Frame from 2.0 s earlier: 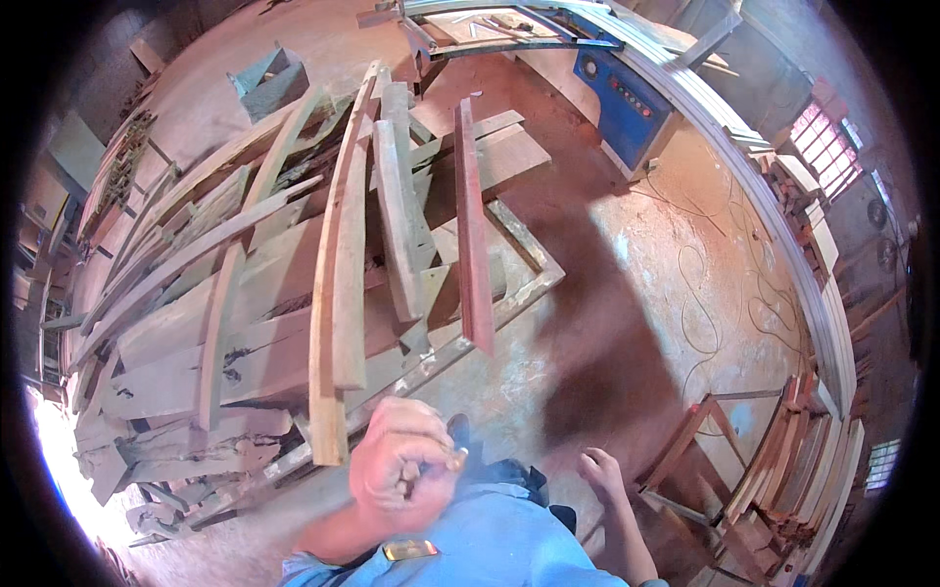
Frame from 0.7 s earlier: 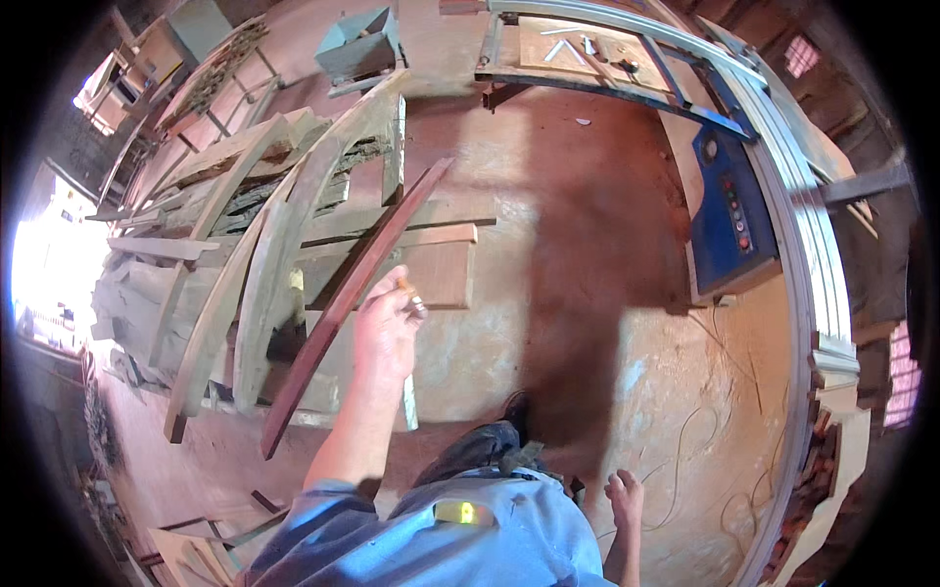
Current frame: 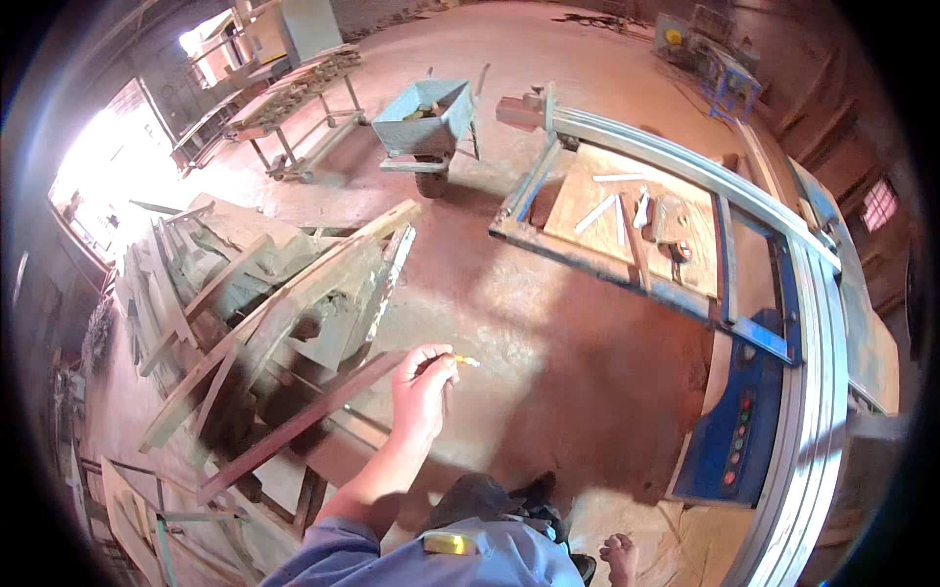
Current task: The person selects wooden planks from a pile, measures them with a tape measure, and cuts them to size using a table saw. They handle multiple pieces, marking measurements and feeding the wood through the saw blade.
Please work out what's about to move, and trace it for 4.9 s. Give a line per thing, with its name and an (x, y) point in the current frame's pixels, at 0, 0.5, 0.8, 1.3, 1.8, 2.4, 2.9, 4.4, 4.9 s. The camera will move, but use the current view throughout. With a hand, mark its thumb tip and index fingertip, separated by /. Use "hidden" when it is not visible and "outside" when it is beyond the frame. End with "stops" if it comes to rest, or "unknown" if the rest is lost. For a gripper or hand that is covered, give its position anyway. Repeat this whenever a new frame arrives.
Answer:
cigarette: (463, 360) (492, 238) (477, 180) (449, 170) (475, 140) (464, 150) (438, 127) hidden hidden
left hand: (447, 360)/(447, 349) (483, 250)/(482, 244) (472, 191)/(472, 188) (449, 178)/(445, 177) (472, 145)/(471, 145) (462, 154)/(460, 154) (437, 130)/(435, 132) (470, 220)/(462, 220) (282, 374)/(273, 383)
right hand: (610, 539)/(608, 536) (644, 417)/(644, 419) (610, 327)/(614, 326) (590, 268)/(591, 269) (564, 227)/(572, 238) (549, 239)/(557, 247) (544, 236)/(552, 247) (565, 252)/(563, 252) (475, 264)/(470, 263)

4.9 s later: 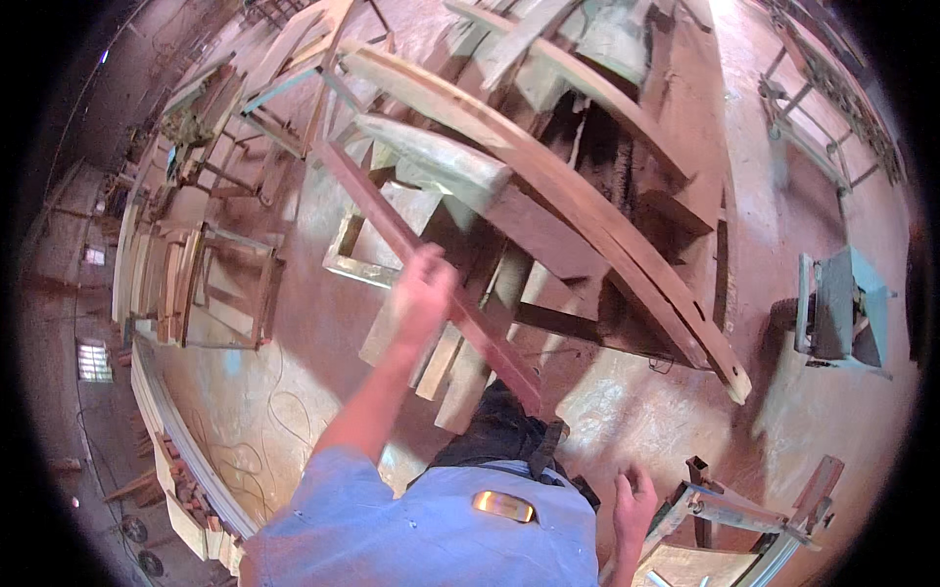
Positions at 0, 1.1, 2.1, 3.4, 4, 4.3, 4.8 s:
reddish-brown wooden plank: (426, 273) (458, 325) (660, 569) outside outside outside hidden
left hand: (447, 269)/(438, 251) (428, 258)/(449, 242) (696, 534)/(693, 548) outside outside outside outside
right hand: (622, 478)/(630, 466) (569, 489)/(572, 475) outside outside outside outside outside

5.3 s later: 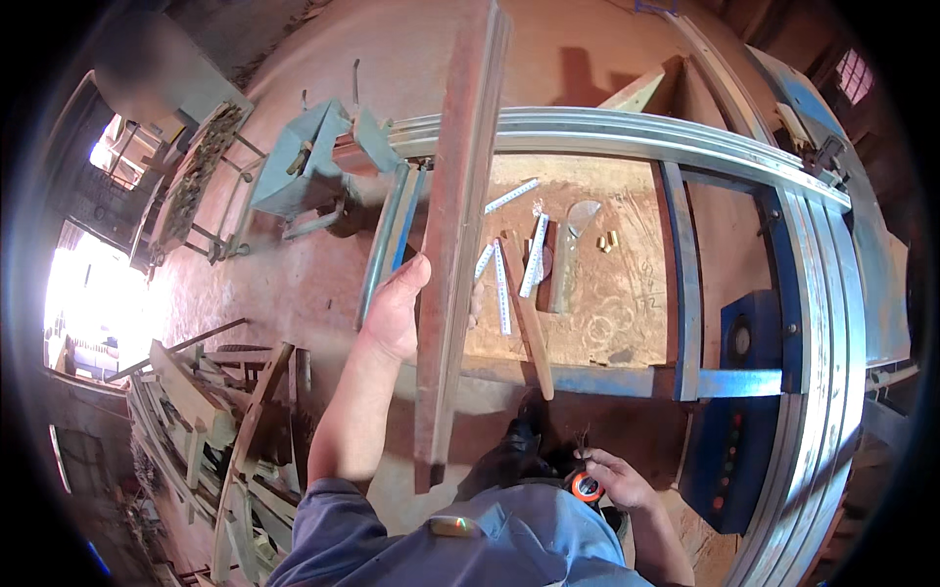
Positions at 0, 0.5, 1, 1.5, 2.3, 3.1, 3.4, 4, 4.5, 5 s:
reddish-brown wooden plank: (455, 242) (491, 310) (531, 334) (569, 358) (574, 367) (573, 369) (572, 369) (565, 360) stops
orange and black tape measure: (587, 484) (578, 487) (614, 459) (573, 430) (620, 456) (633, 433) (632, 434) (649, 427) (645, 430) (642, 433)
left hand: (420, 259)/(465, 258) (491, 330)/(487, 308) (509, 360)/(519, 349) (530, 376)/(551, 385) (547, 382)/(554, 398) (547, 380)/(553, 392) (547, 380)/(554, 390) (551, 390)/(556, 385) (544, 390)/(552, 386) (530, 380)/(547, 388)
right hand: (586, 468)/(575, 460) (571, 497)/(566, 472) (634, 440)/(609, 431) (555, 446)/(570, 404) (610, 451)/(607, 458) (624, 428)/(626, 432) (623, 428)/(625, 432) (642, 420)/(642, 429) (638, 424)/(638, 430) (637, 429)/(636, 432)

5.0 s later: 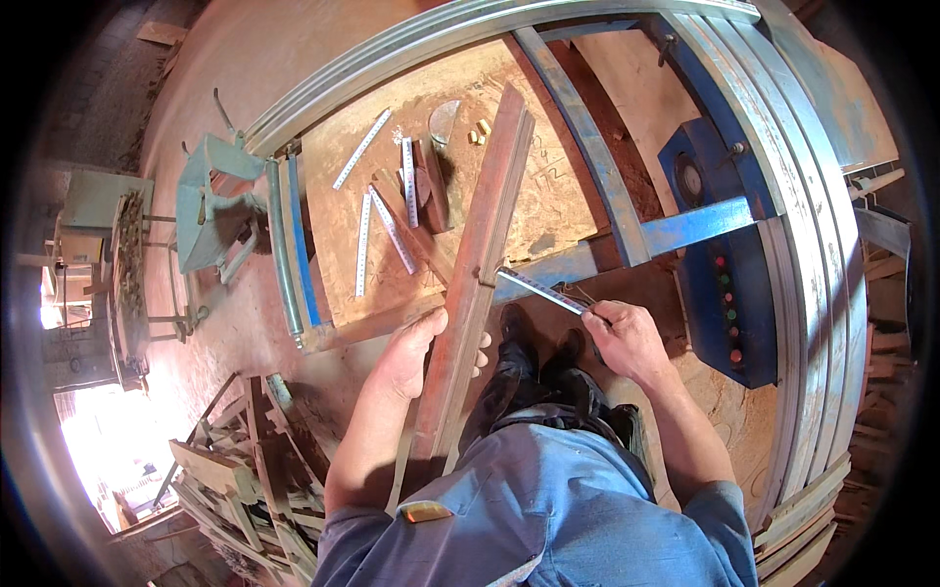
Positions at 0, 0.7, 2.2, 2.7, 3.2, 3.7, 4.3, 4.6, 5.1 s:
reddish-brown wooden plank: (474, 282) (475, 278) (448, 276) (424, 266) (404, 253) (448, 212) (611, 203) (695, 220) (696, 238)
orange and black tape measure: (598, 321) (598, 320) (588, 325) (549, 275) (503, 215) stops
left hand: (441, 312)/(472, 312) (437, 309)/(473, 310) (448, 330)/(443, 306) (410, 318)/(424, 309) (375, 291)/(405, 290) (415, 240)/(443, 247) (562, 237)/(554, 220) (574, 347)/(553, 282) (551, 343)/(540, 300)
right hand: (590, 318)/(594, 320) (590, 316)/(592, 319) (576, 294)/(569, 309) (529, 246)/(537, 243) (486, 225)/(501, 181) (438, 317)/(456, 306) (555, 281)/(533, 270) (685, 222)/(668, 222) (731, 210)/(710, 204)

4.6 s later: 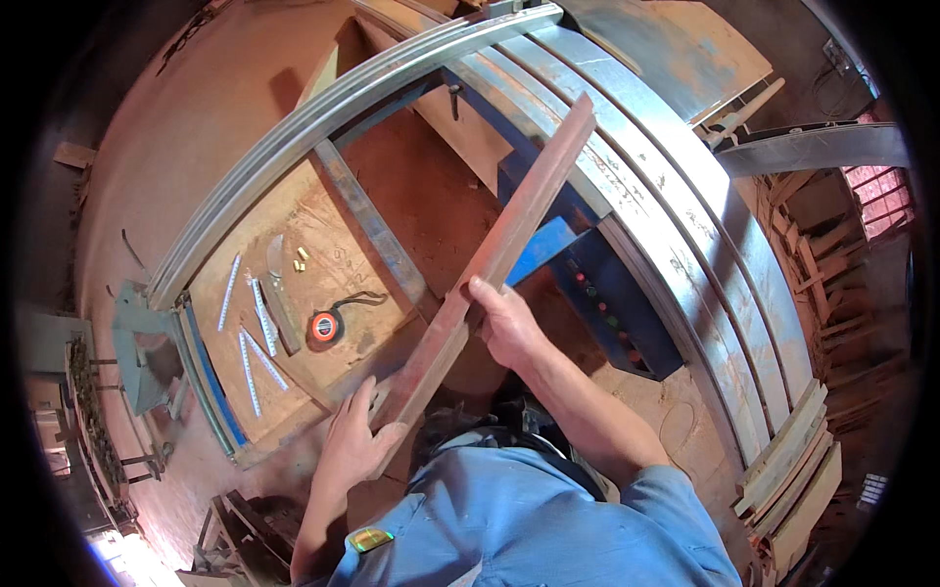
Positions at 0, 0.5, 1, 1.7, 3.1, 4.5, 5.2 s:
reddish-brown wooden plank: (485, 276) (490, 293) (467, 286) (488, 262) (447, 292) (489, 268) (518, 220)
left hand: (397, 426)/(367, 378) (378, 428)/(360, 396) (343, 405)/(333, 382) (331, 398)/(346, 399) (334, 389)/(342, 376) (365, 396)/(347, 367) (437, 323)/(414, 293)
right hand: (474, 282)/(463, 286) (532, 245)/(515, 246) (531, 235)/(512, 237) (509, 249)/(496, 260) (521, 236)/(497, 243) (493, 264)/(485, 265) (502, 277)/(502, 264)

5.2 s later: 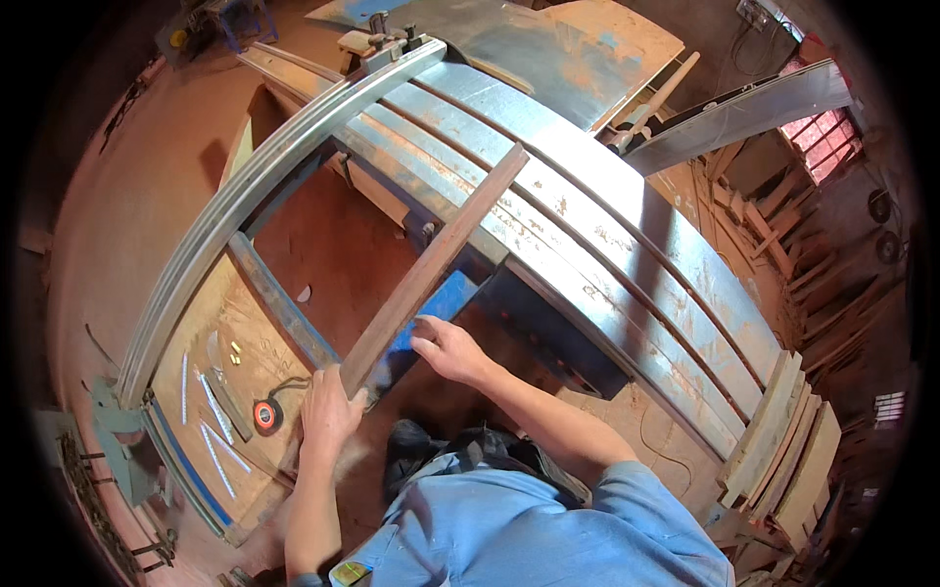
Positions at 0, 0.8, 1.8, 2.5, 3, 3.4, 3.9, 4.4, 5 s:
reddish-brown wooden plank: (420, 282) (406, 220) (375, 136) (362, 133) (375, 118) (379, 115) (365, 122) (370, 124) (400, 120)
left hand: (363, 395)/(336, 371) (337, 323)/(337, 314) (347, 181)/(330, 155) (348, 162)/(330, 142) (351, 152)/(337, 132) (364, 139)/(357, 122) (372, 136)/(370, 123) (314, 194)/(298, 172) (329, 213)/(317, 178)
right hand: (412, 341)/(413, 327) (410, 343)/(431, 336) (417, 348)/(430, 343) (425, 346)/(424, 336) (426, 353)/(423, 342) (424, 354)/(418, 343) (432, 344)/(425, 335) (429, 339)/(422, 328) (423, 342)/(419, 334)

